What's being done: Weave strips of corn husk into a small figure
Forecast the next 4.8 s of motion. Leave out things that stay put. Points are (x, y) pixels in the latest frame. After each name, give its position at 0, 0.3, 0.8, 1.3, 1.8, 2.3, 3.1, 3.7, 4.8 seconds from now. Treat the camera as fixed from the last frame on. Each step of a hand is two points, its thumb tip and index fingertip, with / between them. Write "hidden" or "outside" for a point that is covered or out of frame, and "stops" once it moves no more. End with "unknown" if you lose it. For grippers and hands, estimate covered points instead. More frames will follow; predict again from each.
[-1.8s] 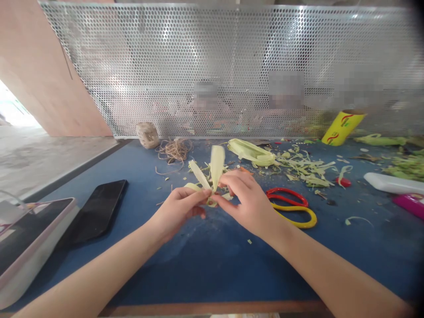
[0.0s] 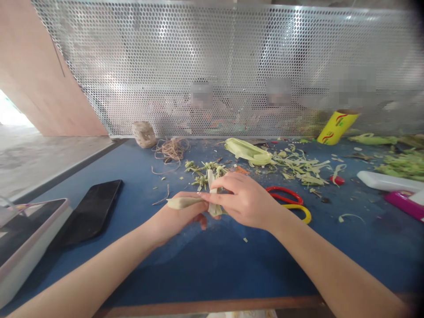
woven corn husk strips: (211, 200) (208, 197) (208, 195) (208, 196) (207, 196) (212, 196) (205, 184) (197, 176) (212, 191)
left hand: (213, 203)/(224, 210) (213, 201)/(219, 208) (212, 200)/(217, 209) (213, 199)/(217, 203) (213, 200)/(217, 202) (211, 198)/(217, 196) (196, 183)/(205, 182) (187, 175)/(195, 172) (215, 196)/(213, 187)
right hand: (218, 200)/(202, 200) (215, 204)/(206, 199) (213, 205)/(212, 210) (218, 203)/(218, 208) (217, 202)/(218, 207) (221, 202)/(215, 175) (210, 196)/(202, 195) (217, 194)/(220, 197) (202, 200)/(199, 188)

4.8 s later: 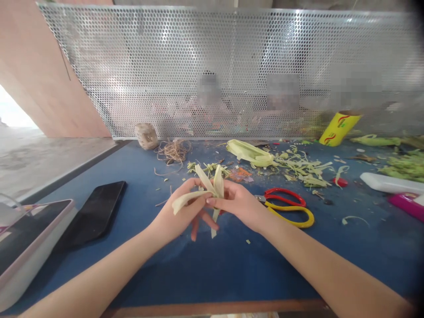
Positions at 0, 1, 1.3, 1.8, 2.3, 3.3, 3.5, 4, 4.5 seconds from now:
woven corn husk strips: (215, 193) (224, 183) (222, 185) (220, 184) (211, 191) (207, 187) (198, 184) (212, 198) (211, 196)
left hand: (218, 198)/(216, 189) (217, 205)/(205, 191) (209, 189)/(206, 194) (216, 194)/(215, 189) (218, 198)/(214, 191) (204, 179)/(207, 198) (196, 174)/(204, 185) (221, 200)/(219, 214) (213, 188)/(212, 215)
right hand: (205, 201)/(201, 190) (216, 189)/(216, 186) (215, 190)/(216, 186) (224, 173)/(215, 180) (215, 186)/(204, 179) (214, 206)/(205, 182) (212, 200)/(201, 181) (216, 192)/(211, 194) (216, 191)/(208, 189)

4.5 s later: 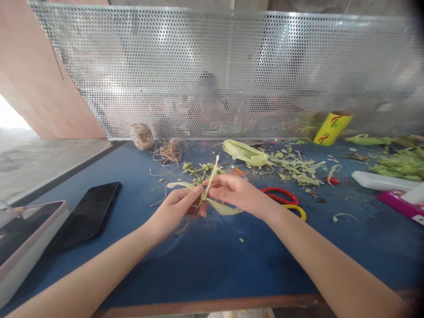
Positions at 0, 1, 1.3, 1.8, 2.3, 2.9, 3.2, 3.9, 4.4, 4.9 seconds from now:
woven corn husk strips: (204, 196) (203, 194) (208, 193) (210, 195) (209, 190) (205, 194) (197, 191) (195, 188) (202, 188) (202, 196)
left hand: (206, 188)/(205, 215) (201, 189)/(200, 213) (207, 195)/(206, 184) (207, 202)/(200, 178) (207, 201)/(211, 191) (211, 200)/(212, 205) (207, 197)/(202, 201) (203, 191)/(197, 202) (198, 180)/(214, 189) (192, 183)/(201, 184)
right hand: (209, 191)/(201, 189) (201, 200)/(205, 202) (205, 193)/(208, 195) (207, 199)/(211, 202) (211, 186)/(209, 190) (210, 188)/(218, 200) (203, 209)/(202, 204) (206, 204)/(216, 214) (206, 194)/(202, 188) (201, 202)/(201, 205)

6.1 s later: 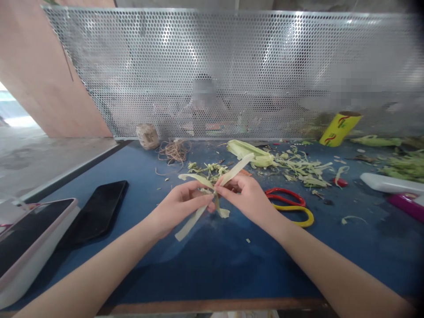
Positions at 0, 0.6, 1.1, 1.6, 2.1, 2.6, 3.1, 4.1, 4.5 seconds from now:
woven corn husk strips: (215, 192) (210, 192) (214, 194) (207, 188) (205, 189) (208, 188) (211, 194) (212, 187) (209, 189)
left hand: (216, 197)/(218, 196) (214, 199)/(218, 200) (218, 201)/(219, 203) (209, 185)/(214, 193) (209, 190)/(204, 198) (205, 182)/(211, 193) (210, 188)/(211, 208) (215, 193)/(218, 180) (217, 198)/(217, 198)
right hand: (216, 189)/(213, 190) (217, 189)/(218, 199) (220, 190)/(225, 202) (207, 207)/(214, 193) (217, 194)/(221, 203) (214, 196)/(216, 188) (211, 200)/(212, 204) (217, 195)/(208, 185) (219, 195)/(217, 187)

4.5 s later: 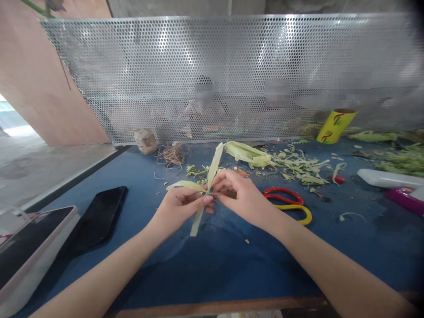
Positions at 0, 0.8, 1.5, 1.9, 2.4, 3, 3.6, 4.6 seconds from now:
woven corn husk strips: (207, 192) (202, 188) (206, 192) (203, 190) (205, 197) (210, 194) (206, 196) (213, 201)
left hand: (214, 200)/(215, 200) (209, 192)/(209, 190) (210, 199)/(209, 194) (206, 193)/(206, 188) (212, 205)/(212, 202) (212, 203)/(214, 205) (212, 201)/(211, 207) (218, 209)/(216, 226)
right hand: (216, 197)/(214, 189) (211, 203)/(207, 209) (213, 192)/(215, 193) (220, 190)/(218, 185) (212, 204)/(211, 205) (212, 195)/(213, 189) (213, 204)/(206, 207) (210, 197)/(211, 196)

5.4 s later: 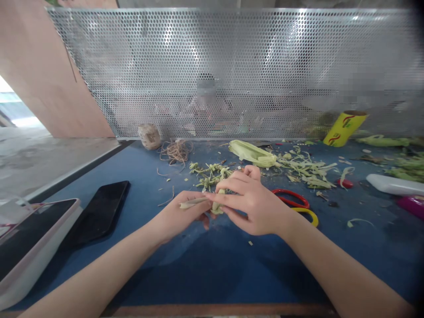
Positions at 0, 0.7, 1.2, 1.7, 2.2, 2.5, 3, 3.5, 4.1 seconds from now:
woven corn husk strips: (214, 202) (212, 196) (212, 195) (214, 197) (213, 197) (211, 195) (210, 190) stops
left hand: (218, 203)/(221, 215) (213, 196)/(212, 213) (212, 196)/(212, 212) (212, 196)/(207, 218) (214, 196)/(212, 214) (212, 198)/(211, 214) (210, 190)/(210, 203) (210, 189)/(211, 202) (211, 191)/(210, 207)
right hand: (223, 204)/(205, 201) (219, 204)/(215, 209) (221, 199)/(212, 201) (224, 203)/(221, 211) (223, 205)/(222, 211) (223, 208)/(218, 208) (218, 202)/(217, 206) (221, 203)/(212, 204) (220, 199)/(216, 204)

